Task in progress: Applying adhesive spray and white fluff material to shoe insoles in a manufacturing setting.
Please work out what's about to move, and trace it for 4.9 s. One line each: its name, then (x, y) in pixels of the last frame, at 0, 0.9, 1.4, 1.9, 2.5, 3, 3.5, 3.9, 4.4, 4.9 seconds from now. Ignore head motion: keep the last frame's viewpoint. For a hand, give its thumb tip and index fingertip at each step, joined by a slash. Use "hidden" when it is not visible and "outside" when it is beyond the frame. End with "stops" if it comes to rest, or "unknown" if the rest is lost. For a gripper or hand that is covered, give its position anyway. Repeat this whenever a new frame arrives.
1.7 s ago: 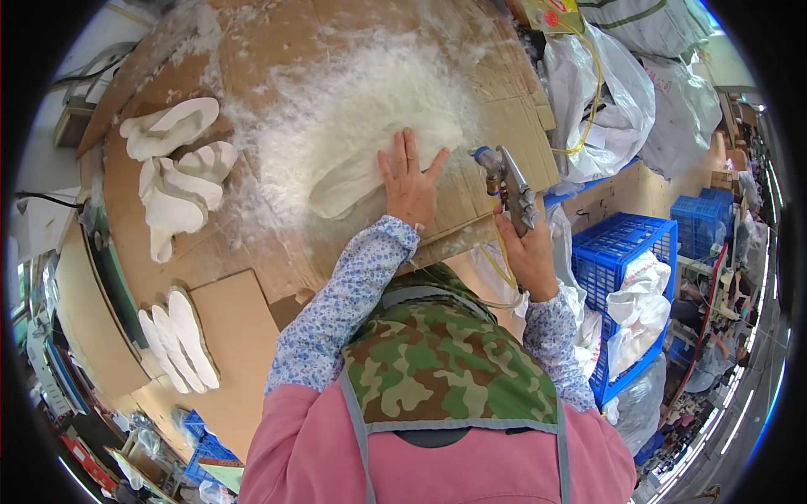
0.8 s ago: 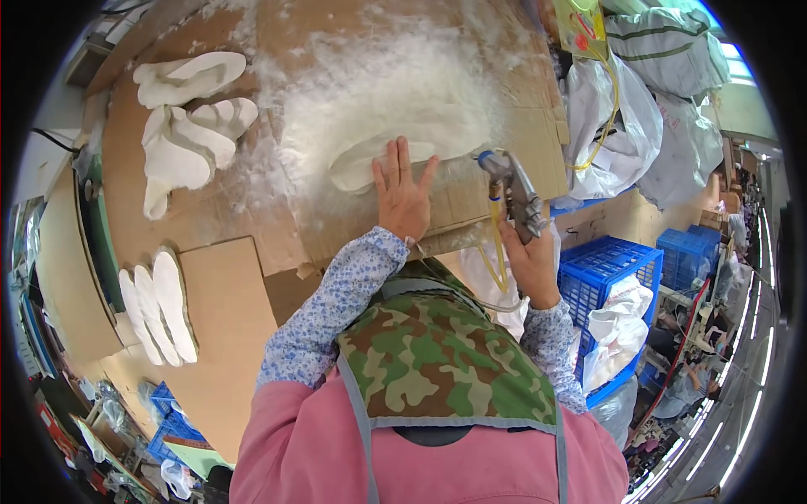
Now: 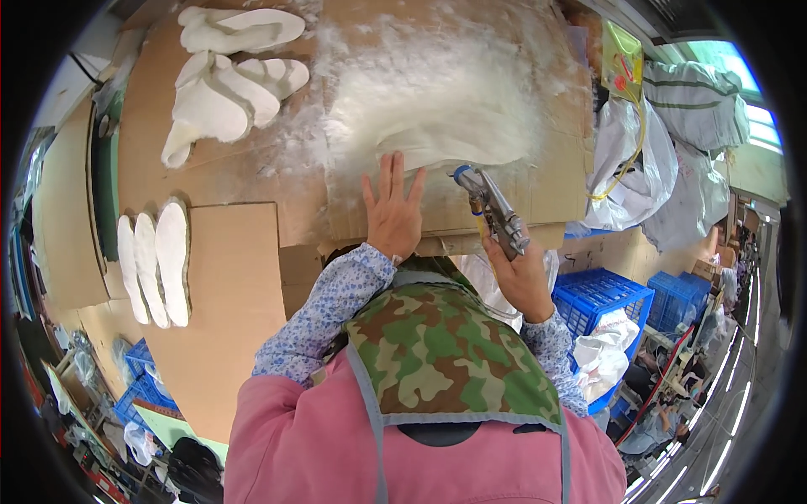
metal spray gun with blue nozzle: (496, 209) (489, 206) (579, 200) (595, 209) (545, 170) (521, 171) (540, 210) (562, 233) (547, 240) (519, 223)
white fleece insole: (451, 142) (451, 142) (453, 143) (452, 102) (221, 269) (207, 275) stops
white fleece insole: (212, 108) (212, 108) (212, 108) (212, 108) (212, 108) (212, 108) (200, 116) (390, 30) (481, 162) (474, 159)
left hand: (412, 205)/(420, 169) (393, 211)/(401, 187) (378, 167)/(369, 142) (406, 119)/(391, 73) (225, 329)/(205, 320) (202, 344)/(186, 348) (222, 132)/(218, 134) (321, 39)/(328, 21) (400, 155)/(403, 138) (431, 207)/(460, 183)
right hand: (488, 240)/(493, 226) (484, 239)/(487, 222) (556, 228)/(555, 217) (580, 230)/(577, 216) (540, 202)/(535, 181) (518, 205)/(513, 182) (527, 242)/(526, 222) (543, 258)/(542, 244) (532, 266)/(533, 250) (512, 252)/(520, 233)

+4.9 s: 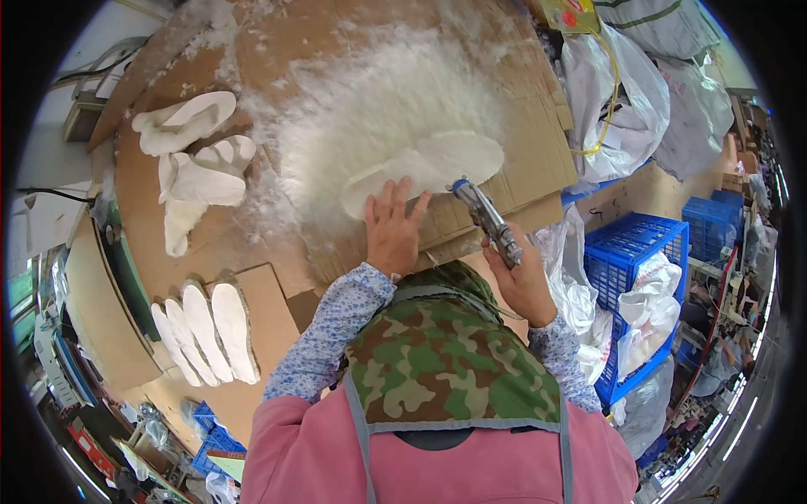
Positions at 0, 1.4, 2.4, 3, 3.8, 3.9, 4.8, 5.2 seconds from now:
metal spray gun with blue nozzle: (488, 220) (441, 248) (510, 223) (538, 221) (478, 194) (474, 196) (510, 220) (527, 231)
white fleece insole: (422, 170) (415, 173) (425, 173) (417, 172) (280, 321) (282, 318) (270, 320) (270, 320)
white fleece insole: (206, 184) (206, 184) (206, 184) (206, 184) (206, 184) (206, 184) (218, 167) (402, 120)
left hand: (407, 225)/(426, 193) (361, 250)/(367, 216) (346, 221)/(331, 196) (339, 207)/(344, 199) (284, 382)/(276, 378) (284, 379)/(279, 378) (232, 176)/(218, 171) (341, 176)/(352, 129)
right hand: (488, 253)/(492, 230) (452, 281)/(451, 252) (506, 254)/(512, 237) (533, 253)/(532, 236) (492, 232)/(477, 201) (487, 233)/(474, 201) (504, 257)/(498, 234) (521, 263)/(516, 243)

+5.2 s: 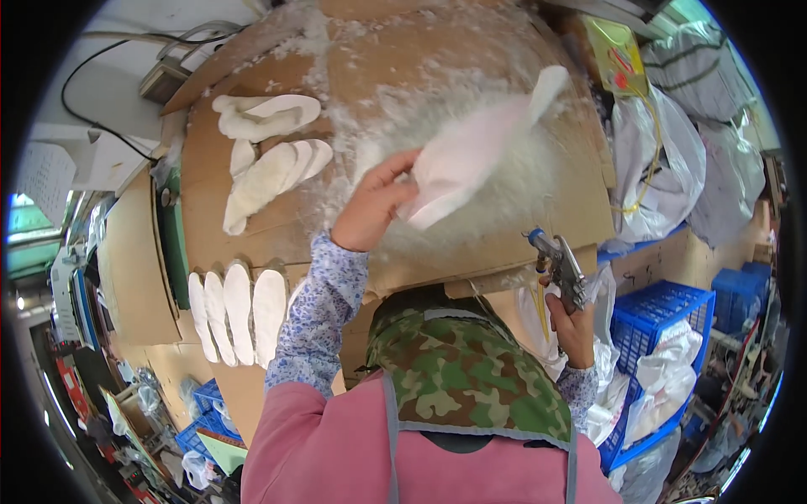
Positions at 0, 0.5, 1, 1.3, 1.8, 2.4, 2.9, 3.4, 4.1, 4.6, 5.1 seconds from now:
metal spray gun with blue nozzle: (560, 268) (548, 281) (558, 278) (565, 277) (566, 241) (469, 227) (410, 277) (504, 230) (539, 238) (545, 250) (570, 261)
white fleece insole: (473, 151) (474, 224) (467, 226) (479, 225) (448, 199) (294, 444) outside hidden hidden hidden hidden
white fleece insole: (258, 184) (258, 184) (258, 184) (258, 184) (258, 184) (258, 184) (258, 184) (258, 184) (262, 181) (260, 162) (443, 181)
left hand: (413, 189)/(427, 153) (401, 235)/(409, 208) (476, 248)/(499, 230) (473, 220)/(486, 200) (432, 206)/(422, 183) (287, 436)/(275, 427) outside (281, 367)/(297, 368) (265, 196)/(267, 164) (238, 170)/(237, 167) (416, 170)/(431, 159)
right hand: (550, 297)/(549, 278) (544, 313)/(542, 292) (552, 306)/(551, 289) (557, 305)/(557, 288) (562, 271)/(556, 258) (489, 254)/(490, 249) (403, 300)/(408, 289) (521, 262)/(516, 254) (536, 267)/(531, 254) (537, 281)/(532, 263) (556, 290)/(554, 273)

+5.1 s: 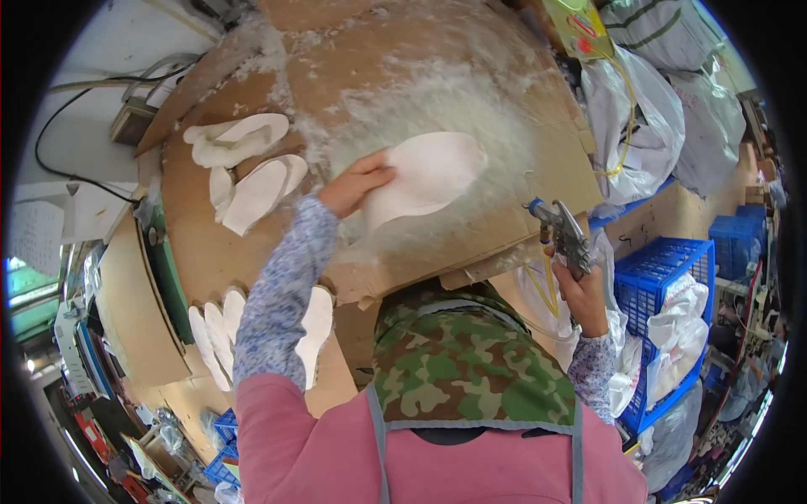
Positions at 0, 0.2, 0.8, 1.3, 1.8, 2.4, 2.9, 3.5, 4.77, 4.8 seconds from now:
metal spray gun with blue nozzle: (564, 236) (572, 248) (537, 226) (518, 202) (515, 196) (524, 200) (491, 241) (459, 277) (504, 236) (505, 234)
white fleece insole: (422, 176) (443, 197) (443, 194) (436, 195) (434, 196) (436, 194) (427, 201) (427, 201) (434, 193) (430, 194)
left hand: (394, 171)/(406, 157) (432, 181)/(426, 152) (390, 230)/(391, 194) (455, 211)/(465, 184) (449, 227)/(462, 198) (423, 268)/(428, 233) (405, 293)/(403, 258) (402, 295)/(405, 262) (382, 257)/(373, 241) (382, 256)/(373, 239)
right hand: (555, 266)/(550, 250) (563, 278)/(560, 262) (538, 255)/(533, 240) (521, 230)/(515, 216) (520, 221)/(520, 207) (526, 227)/(529, 212) (497, 268)/(499, 251) (474, 298)/(469, 280) (517, 259)/(514, 242) (517, 260)/(514, 242)

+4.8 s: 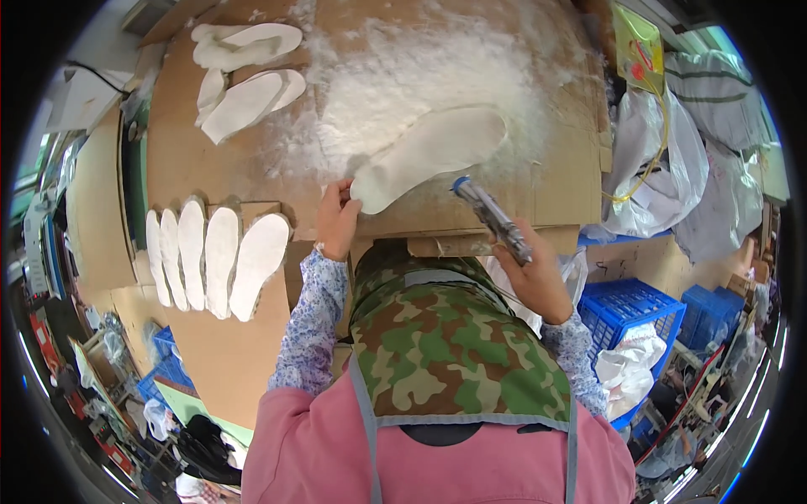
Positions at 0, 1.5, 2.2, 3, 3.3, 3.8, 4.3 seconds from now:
metal spray gun with blue nozzle: (493, 218) (435, 190) (459, 178) (475, 211) (535, 239) (576, 219) (533, 214)
white fleece insole: (427, 150) (189, 348) (190, 367) (184, 348) stops
white fleece insole: (242, 106) (242, 106) (242, 106) (242, 106) (257, 105) (405, 101) (456, 154)
left hand: (355, 200)/(351, 180) (198, 381)/(192, 374) (192, 340)/(167, 332) (186, 196)/(185, 183) (246, 114)/(242, 94) (364, 102)/(364, 75) (403, 190)/(401, 152)
right hand: (497, 249)/(500, 229) (438, 235)/(440, 207) (462, 223)/(461, 195) (468, 247)/(464, 233) (519, 272)/(522, 252) (562, 246)/(561, 229) (531, 246)/(532, 225)

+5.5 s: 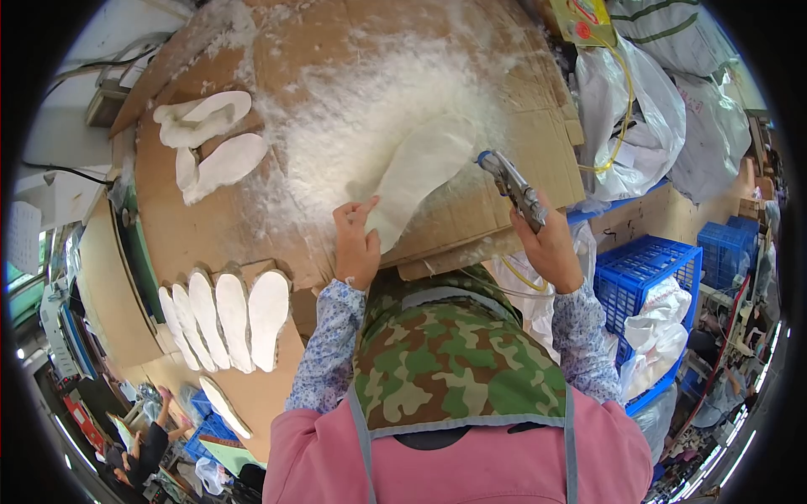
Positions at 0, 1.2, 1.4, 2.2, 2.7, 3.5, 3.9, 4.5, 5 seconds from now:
metal spray gun with blue nozzle: (513, 188) (454, 266) (465, 247) (525, 173) (556, 168) (420, 235) (403, 247) (467, 188) (484, 200)
white fleece insole: (417, 178) (408, 181) (410, 180) (421, 175) (288, 314) (252, 402) (251, 403) (244, 403) (244, 403)
left hand: (368, 234)/(378, 201) (367, 242)/(352, 221) (367, 241)/(355, 220) (367, 242)/(365, 234) (284, 311)/(279, 298) (257, 434)/(256, 429) (273, 426)/(263, 434) (251, 376)/(248, 378) (199, 139)/(196, 126)
right hand: (518, 214)/(523, 197) (490, 292)/(466, 263) (483, 270)/(479, 248) (529, 201)/(533, 182) (555, 207)/(548, 178) (438, 273)/(425, 241) (421, 283)/(414, 250) (477, 219)/(467, 198) (484, 241)/(479, 211)

